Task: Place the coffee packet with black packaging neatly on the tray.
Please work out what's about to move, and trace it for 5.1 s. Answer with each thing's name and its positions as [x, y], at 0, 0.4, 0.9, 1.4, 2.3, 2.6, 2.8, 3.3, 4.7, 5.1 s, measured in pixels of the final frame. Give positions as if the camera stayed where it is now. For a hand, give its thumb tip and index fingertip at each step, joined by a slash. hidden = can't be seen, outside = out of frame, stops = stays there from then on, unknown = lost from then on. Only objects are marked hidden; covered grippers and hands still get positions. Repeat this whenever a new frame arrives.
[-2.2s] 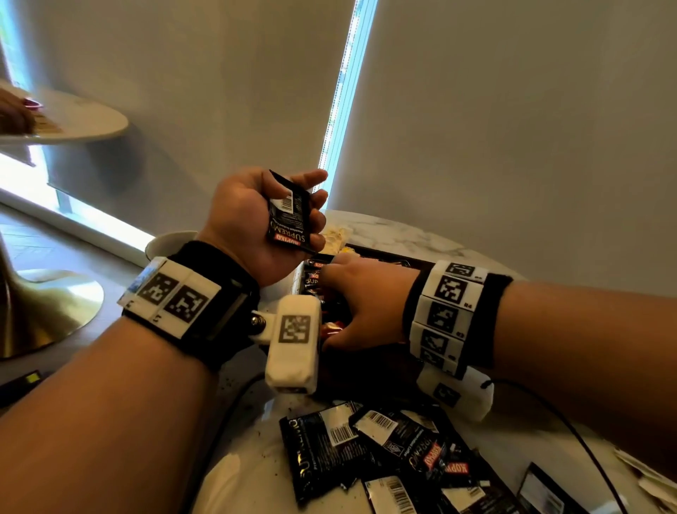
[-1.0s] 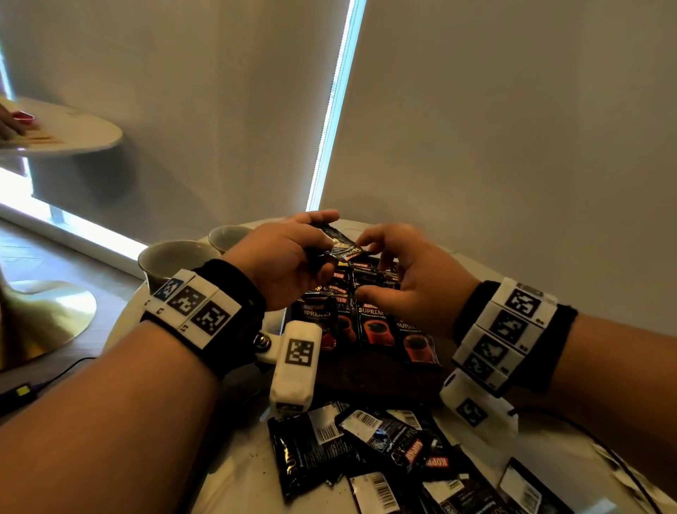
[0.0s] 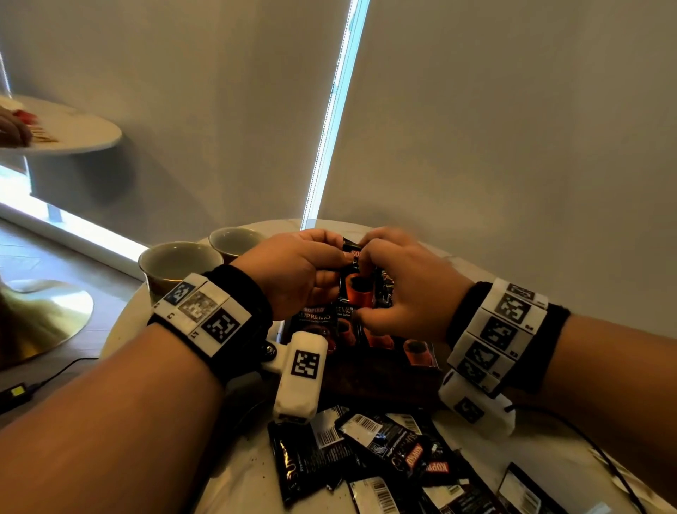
black coffee packet: [362, 281] [356, 320] [342, 330] stops
stack of black coffee packets: [383, 440] [383, 440] [383, 440] [383, 440] [395, 438] [434, 399] [451, 308] [370, 299] [426, 334] [391, 301]
black coffee packet: [428, 448] [428, 448] [428, 448] [428, 448] [428, 448] [428, 448] [428, 448] [428, 448] [406, 311] hidden
left hand: [348, 257]/[353, 246] [279, 197]/[305, 211] [284, 206]/[309, 217] [289, 214]/[309, 224] [311, 238]/[330, 246] [319, 240]/[340, 249] [340, 226]/[358, 254] [376, 278]/[395, 279] [457, 310]/[470, 329] [421, 268]/[416, 267]
right hand: [354, 311]/[361, 275] [354, 348]/[343, 296] [339, 358]/[330, 304] [354, 322]/[352, 297] [414, 475]/[378, 416] [444, 409]/[411, 390] [467, 312]/[445, 298] [404, 355]/[395, 314] [423, 382]/[446, 318] [502, 479]/[498, 420]

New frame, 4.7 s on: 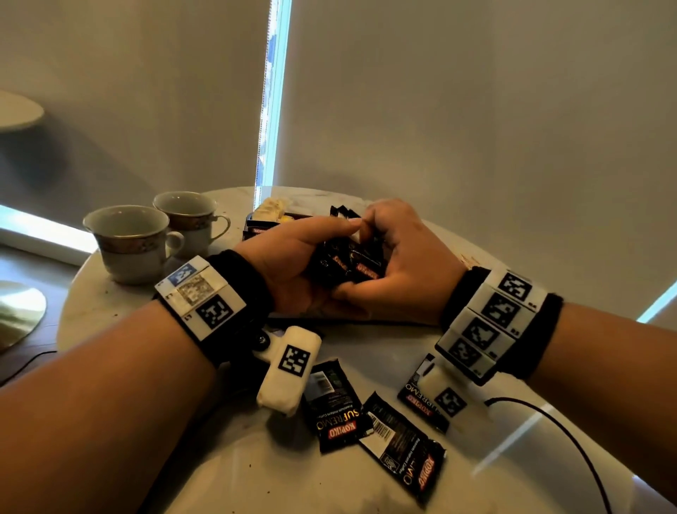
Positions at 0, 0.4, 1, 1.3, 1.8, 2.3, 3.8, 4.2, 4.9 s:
stack of black coffee packets: [347, 258] [324, 239] [333, 265] [330, 253] [253, 190] [262, 204] [295, 232] [326, 261] [315, 237]
black coffee packet: [262, 367] [262, 367] [262, 367] [262, 367] [262, 367] [343, 376] [344, 336] [348, 271] hidden
black coffee packet: [425, 393] [425, 393] [391, 291] [353, 259] hidden hidden hidden hidden hidden
left hand: [363, 231]/[381, 249] [341, 205]/[342, 208] [356, 242]/[376, 241] [352, 232]/[374, 242] [257, 159]/[288, 161] [269, 173]/[293, 176] [310, 208]/[328, 211] [345, 237]/[364, 253] [327, 213]/[342, 211]
right hand: [340, 288]/[361, 242] [403, 350]/[410, 319] [397, 281]/[387, 249] [341, 241]/[353, 209] [302, 383]/[277, 318] [349, 384]/[329, 367] [338, 358]/[335, 313] [339, 269]/[344, 216] [333, 285]/[365, 254]

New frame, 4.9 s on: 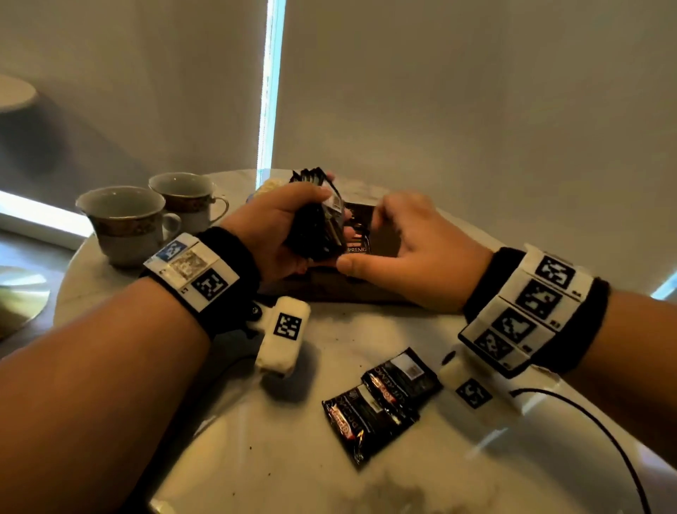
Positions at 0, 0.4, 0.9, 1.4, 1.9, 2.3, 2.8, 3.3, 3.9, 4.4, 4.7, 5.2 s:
stack of black coffee packets: [316, 219] [298, 208] [320, 228] [331, 238] [355, 223] [350, 235] [355, 239] [345, 236] [329, 232] [263, 189] [255, 198] [257, 210]
black coffee packet: [402, 382] [368, 377] [404, 211] hidden hidden hidden hidden hidden hidden hidden hidden hidden
black coffee packet: [365, 422] [354, 401] [405, 213] hidden hidden hidden hidden hidden hidden hidden hidden hidden
black coffee packet: hidden hidden hidden hidden hidden hidden hidden hidden [341, 221] [359, 224] [346, 252] [329, 255]
left hand: [329, 193]/[344, 192] [306, 181]/[316, 170] [339, 193]/[356, 198] [349, 199]/[366, 214] [353, 191]/[386, 217] [346, 206]/[375, 226] [354, 203]/[385, 228] [345, 206]/[367, 214] [339, 217]/[340, 211] [272, 166]/[282, 173] [266, 175]/[266, 182] [272, 190]/[269, 195]
right hand: [335, 267]/[368, 236] [344, 445]/[359, 356] [400, 229]/[388, 194] [353, 249]/[336, 218] [345, 257]/[376, 230] [339, 269]/[361, 231] [341, 274]/[362, 230] [346, 264]/[350, 216] [367, 232]/[354, 200] [363, 242]/[359, 238] [357, 257]/[364, 248] [350, 262]/[343, 255]

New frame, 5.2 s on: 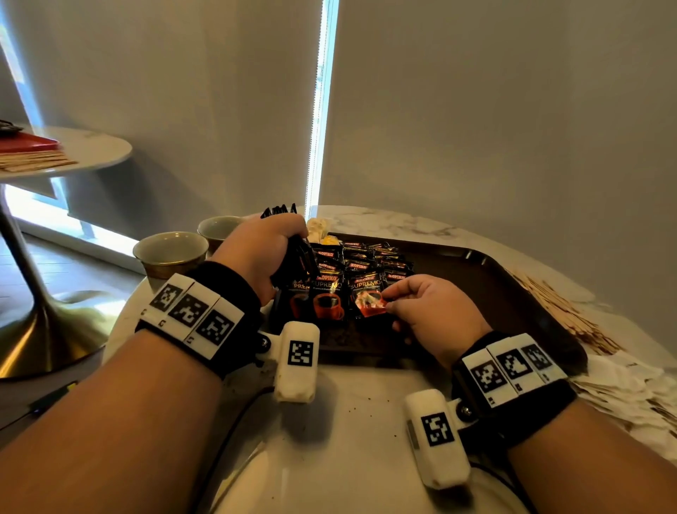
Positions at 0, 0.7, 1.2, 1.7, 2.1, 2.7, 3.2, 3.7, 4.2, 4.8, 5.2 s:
stack of black coffee packets: [293, 252] [299, 255] [301, 226] [360, 280] [357, 282] [302, 242] [290, 237] [291, 239] [302, 240] [352, 269] [347, 281]
black coffee packet: hidden hidden hidden [389, 265] [395, 267] [419, 301] [409, 308] stops
black coffee packet: hidden hidden hidden hidden hidden hidden hidden hidden hidden [366, 253] [377, 263]
left hand: [307, 232]/[305, 236] [315, 234]/[314, 243] [315, 222]/[301, 212] [375, 250]/[388, 263] [375, 243]/[390, 260] [314, 197]/[313, 221] [297, 190]/[296, 213] [296, 188]/[295, 211] [301, 206]/[313, 221] [354, 243]/[378, 234] [366, 258]/[376, 263]
right hand: [389, 306]/[381, 298] [385, 313]/[374, 297] [397, 289]/[388, 279] [398, 284]/[377, 249] [396, 271]/[383, 253] [417, 283]/[422, 283] [417, 303]/[419, 290] [414, 301]/[420, 290] [416, 297]/[422, 289] [386, 303]/[383, 245] [396, 276]/[385, 245]

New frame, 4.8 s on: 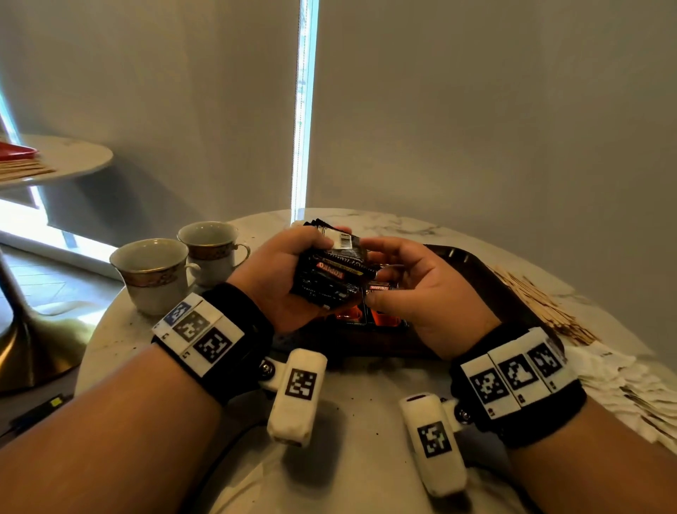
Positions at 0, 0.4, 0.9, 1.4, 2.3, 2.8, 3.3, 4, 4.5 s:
stack of black coffee packets: [331, 271] [327, 283] [303, 266] [242, 254] [248, 258] [246, 259] [260, 250] [286, 283] [248, 257]
black coffee packet: [345, 254] [356, 264] [377, 251] [311, 288] [287, 302] [287, 309] [288, 310] hidden hidden
black coffee packet: hidden hidden hidden hidden hidden hidden hidden [301, 267] [319, 294]
left hand: [332, 246]/[356, 235] [345, 260]/[356, 265] [322, 233]/[334, 249] [262, 226]/[272, 241] [267, 233]/[275, 248] [265, 233]/[272, 249] [266, 231]/[279, 236] [307, 252]/[320, 267] [264, 220]/[272, 237]
right hand: [366, 304]/[361, 246] [375, 277]/[362, 246] [387, 259]/[377, 252] [321, 297]/[330, 280] [301, 317]/[308, 300] [304, 315]/[305, 304] [309, 300]/[311, 287] [320, 280]/[310, 258] [336, 292]/[342, 278]

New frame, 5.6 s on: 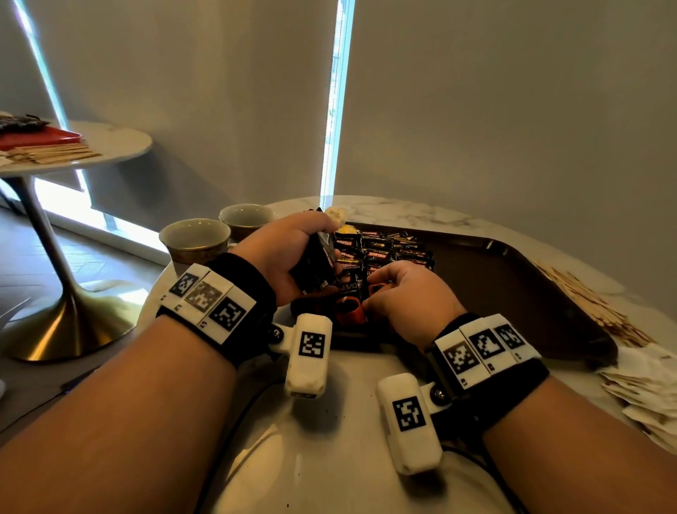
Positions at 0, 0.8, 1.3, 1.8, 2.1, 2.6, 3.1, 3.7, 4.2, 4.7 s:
stack of black coffee packets: [315, 260] [316, 260] [335, 255] [348, 265] [322, 256] [305, 247] [311, 248] [309, 233] [333, 245] [356, 253]
black coffee packet: hidden hidden hidden [363, 248] [405, 245] [384, 297] stops
left hand: [338, 228]/[343, 245] [339, 229]/[335, 238] [344, 224]/[357, 236] [361, 213]/[379, 242] [339, 223]/[344, 229] [324, 216]/[327, 219] [332, 215]/[332, 220] [325, 195]/[329, 203] [339, 215]/[355, 209] [361, 230]/[374, 236]
right hand: [356, 306]/[363, 279] [359, 296]/[362, 291] [371, 275]/[367, 241] [378, 263]/[369, 242] [420, 238]/[415, 236] [398, 279]/[395, 267] [405, 281]/[401, 267] [402, 283]/[400, 263] [411, 263]/[405, 249] [390, 271]/[380, 241]

